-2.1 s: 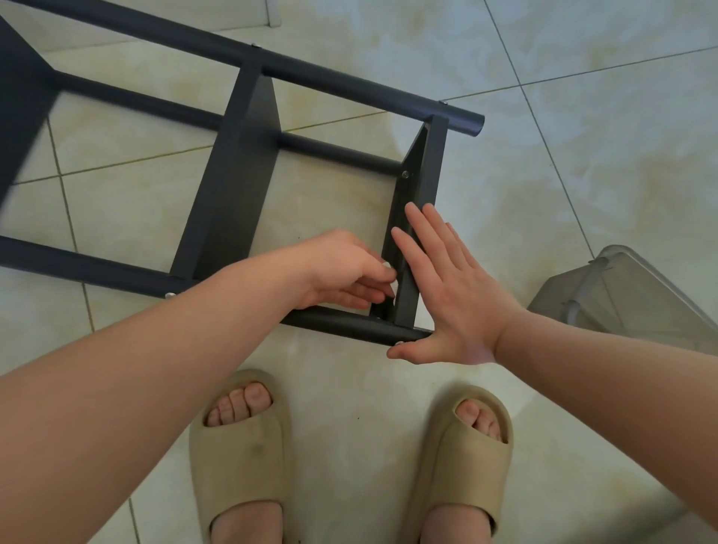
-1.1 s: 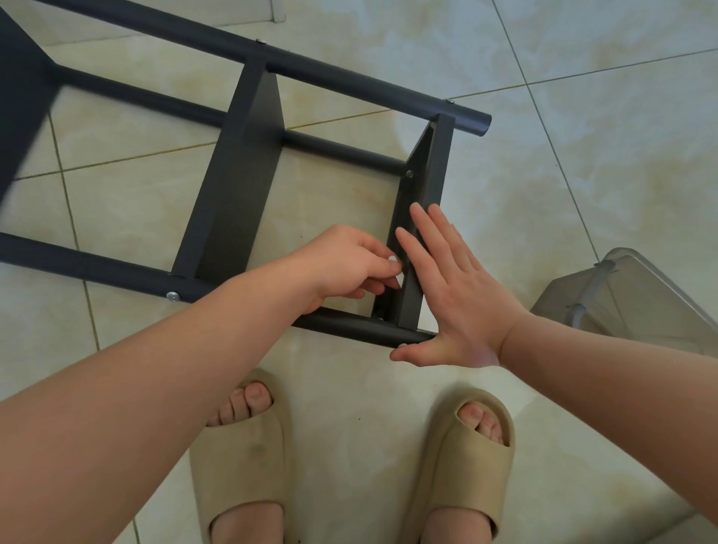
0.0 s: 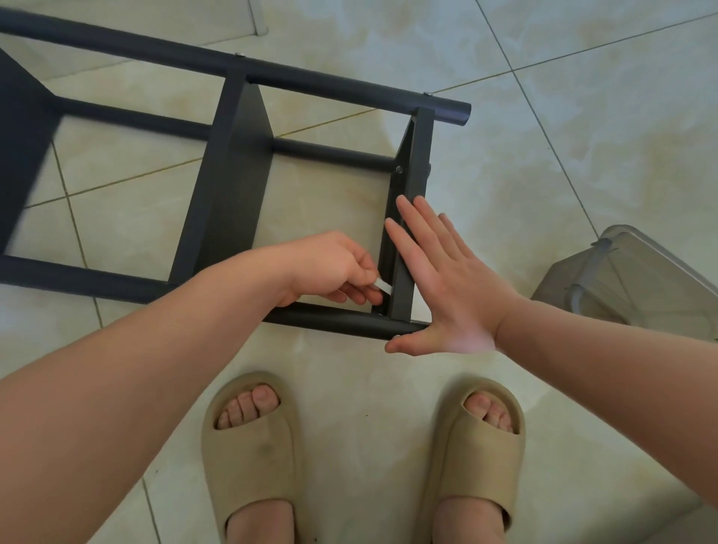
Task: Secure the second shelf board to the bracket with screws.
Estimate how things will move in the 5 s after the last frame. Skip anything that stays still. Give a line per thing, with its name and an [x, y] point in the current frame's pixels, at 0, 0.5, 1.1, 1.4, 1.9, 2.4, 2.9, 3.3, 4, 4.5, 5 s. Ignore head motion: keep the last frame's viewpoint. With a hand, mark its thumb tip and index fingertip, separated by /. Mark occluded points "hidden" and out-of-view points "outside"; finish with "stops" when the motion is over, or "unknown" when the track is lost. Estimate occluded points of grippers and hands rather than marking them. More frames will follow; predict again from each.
black metal three-tier shelf rack: [227, 185] [242, 177] stops
small silver wrench: [381, 285] [390, 282] [390, 288] [391, 276] [397, 257] [398, 259] [399, 260] [395, 265] [388, 283] [384, 281] [395, 261]
left hand: [373, 276]/[379, 286] [379, 281]/[388, 293] [386, 289]/[393, 287] [385, 272]/[392, 273] [402, 246]/[398, 249] [404, 246]/[400, 250] [401, 249]/[402, 261] [392, 252]/[396, 260] [377, 284]/[386, 296] [377, 281]/[385, 279] [401, 256]/[396, 260]
right hand: [378, 343]/[389, 216] [395, 332]/[399, 204] [396, 334]/[400, 201] [396, 332]/[398, 192] [392, 332]/[398, 193] stops

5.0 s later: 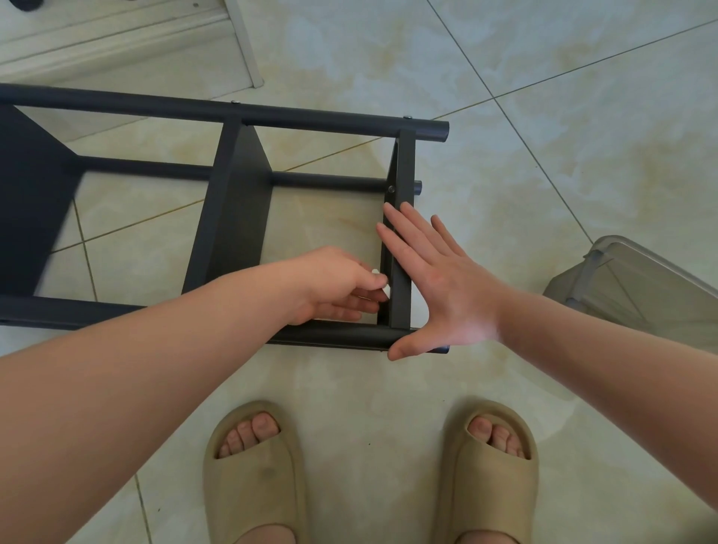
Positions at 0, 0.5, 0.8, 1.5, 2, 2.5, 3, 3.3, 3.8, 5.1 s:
black metal three-tier shelf rack: [228, 210] [228, 210] [227, 210] [228, 210] [228, 210] [226, 211] [225, 207] [225, 217] [281, 215] [354, 231]
small silver wrench: [383, 284] [386, 272] [386, 283] [382, 290] [377, 299] [377, 312] [281, 235] [201, 233] [286, 245] [335, 309]
left hand: [388, 279]/[385, 283] [391, 265]/[394, 270] [390, 274]/[392, 279] [378, 279]/[384, 287] [367, 295]/[375, 306] [366, 317]/[373, 326] [259, 236]/[265, 240] [183, 237]/[194, 244] [272, 245]/[281, 255] [325, 302]/[334, 301]
right hand: [378, 353]/[378, 221] [380, 352]/[378, 222] [379, 352]/[378, 221] [380, 352]/[378, 222] [379, 352]/[377, 222] [381, 352]/[378, 221] [346, 325]/[340, 244] [274, 342]/[276, 308] [359, 329]/[366, 322] [351, 357]/[346, 233]

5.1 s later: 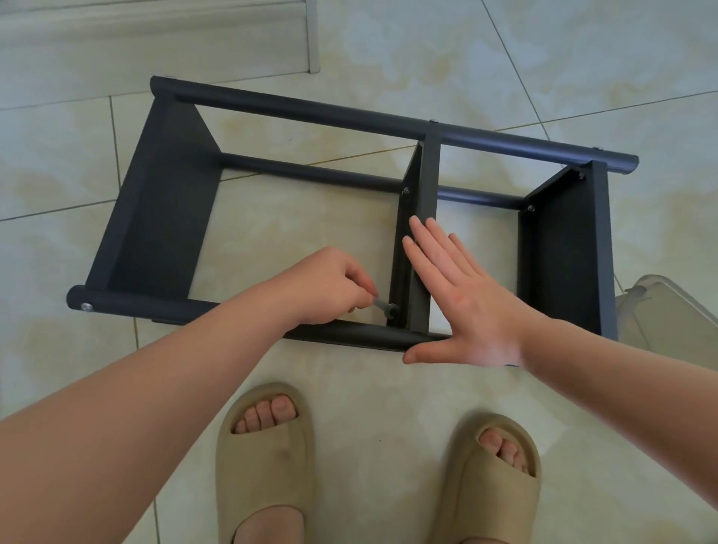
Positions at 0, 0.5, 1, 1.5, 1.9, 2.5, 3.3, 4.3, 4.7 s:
small silver wrench: [381, 305] [396, 298] [401, 287] [401, 283] [402, 287] [398, 295] [394, 314] [393, 282] [393, 283]
left hand: [370, 297]/[383, 298] [400, 284]/[396, 290] [402, 277]/[400, 279] [401, 272]/[401, 279] [403, 276]/[404, 280] [392, 284]/[399, 294] [381, 319]/[390, 324] [400, 283]/[396, 277] [398, 276]/[391, 274]
right hand: [396, 354]/[405, 233] [394, 350]/[404, 237] [392, 348]/[403, 237] [392, 349]/[402, 237] [391, 349]/[402, 238] [392, 349]/[402, 237] [392, 348]/[400, 236] [384, 345]/[395, 234] [383, 344]/[394, 234]

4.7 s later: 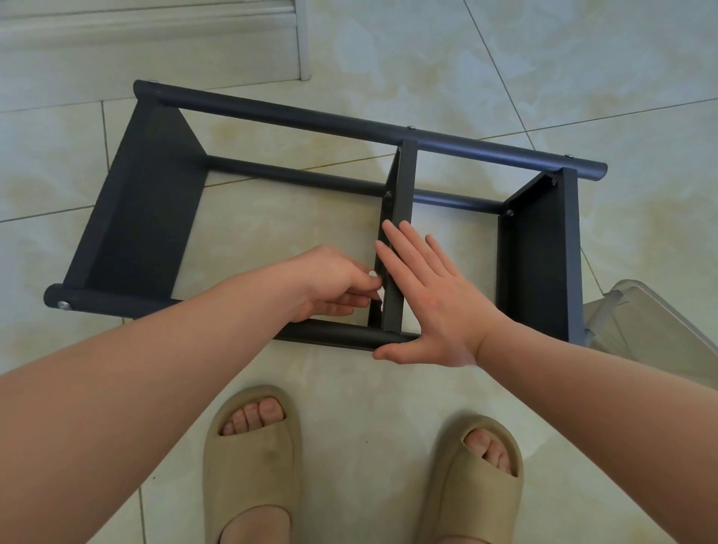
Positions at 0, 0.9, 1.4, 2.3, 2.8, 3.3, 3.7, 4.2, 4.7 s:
small silver wrench: [378, 287] [375, 293] [372, 302] [367, 310] [373, 295] [376, 282] [377, 281] [374, 293] [369, 299]
left hand: [383, 280]/[377, 278] [374, 282]/[375, 292] [363, 294]/[369, 306] [359, 311]/[365, 313] [376, 282]/[374, 289] [382, 276]/[379, 278] [381, 275]/[380, 281] [371, 282]/[375, 291] [361, 291]/[369, 300]

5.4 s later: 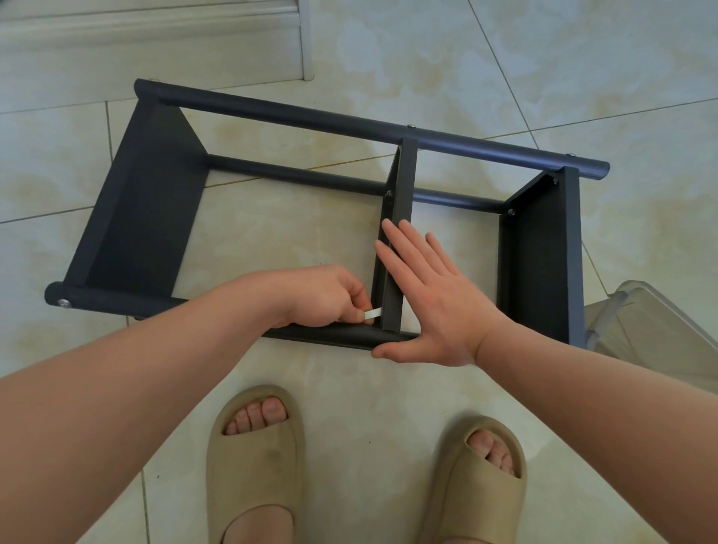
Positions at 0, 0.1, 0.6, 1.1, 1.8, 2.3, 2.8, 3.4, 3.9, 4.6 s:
small silver wrench: [371, 314] [371, 314] [376, 303] [376, 286] [375, 285] [374, 291] [369, 300] [366, 310] [356, 294] [371, 99]
left hand: [361, 318]/[367, 326] [362, 318]/[370, 325] [372, 294]/[380, 294] [375, 279]/[374, 271] [379, 274]/[380, 280] [373, 280]/[376, 288] [361, 292]/[367, 303] [358, 310]/[362, 320] [341, 302]/[344, 312] [349, 107]/[347, 108]
right hand: [365, 345]/[376, 239] [365, 345]/[376, 239] [364, 343]/[376, 239] [364, 343]/[375, 239] [362, 343]/[374, 239] [361, 344]/[374, 238] [361, 344]/[373, 238] [362, 344]/[374, 238] [362, 353]/[369, 240] [432, 145]/[428, 144]

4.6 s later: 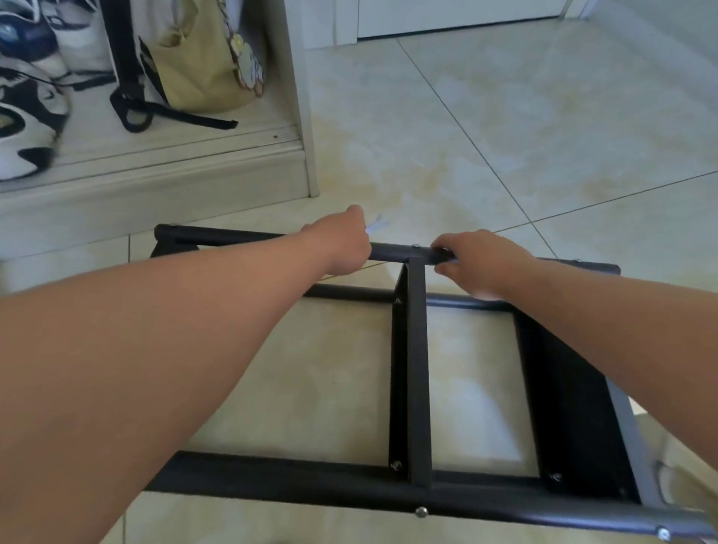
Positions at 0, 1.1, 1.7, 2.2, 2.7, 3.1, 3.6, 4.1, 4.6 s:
black metal three-tier shelf rack: [411, 361] outside outside outside outside outside outside outside outside
small silver wrench: [375, 225] outside outside outside outside outside outside outside outside
left hand: [355, 235]/[352, 234] outside outside outside outside outside outside outside outside
right hand: [439, 262]/[436, 259] outside outside outside outside outside outside outside outside

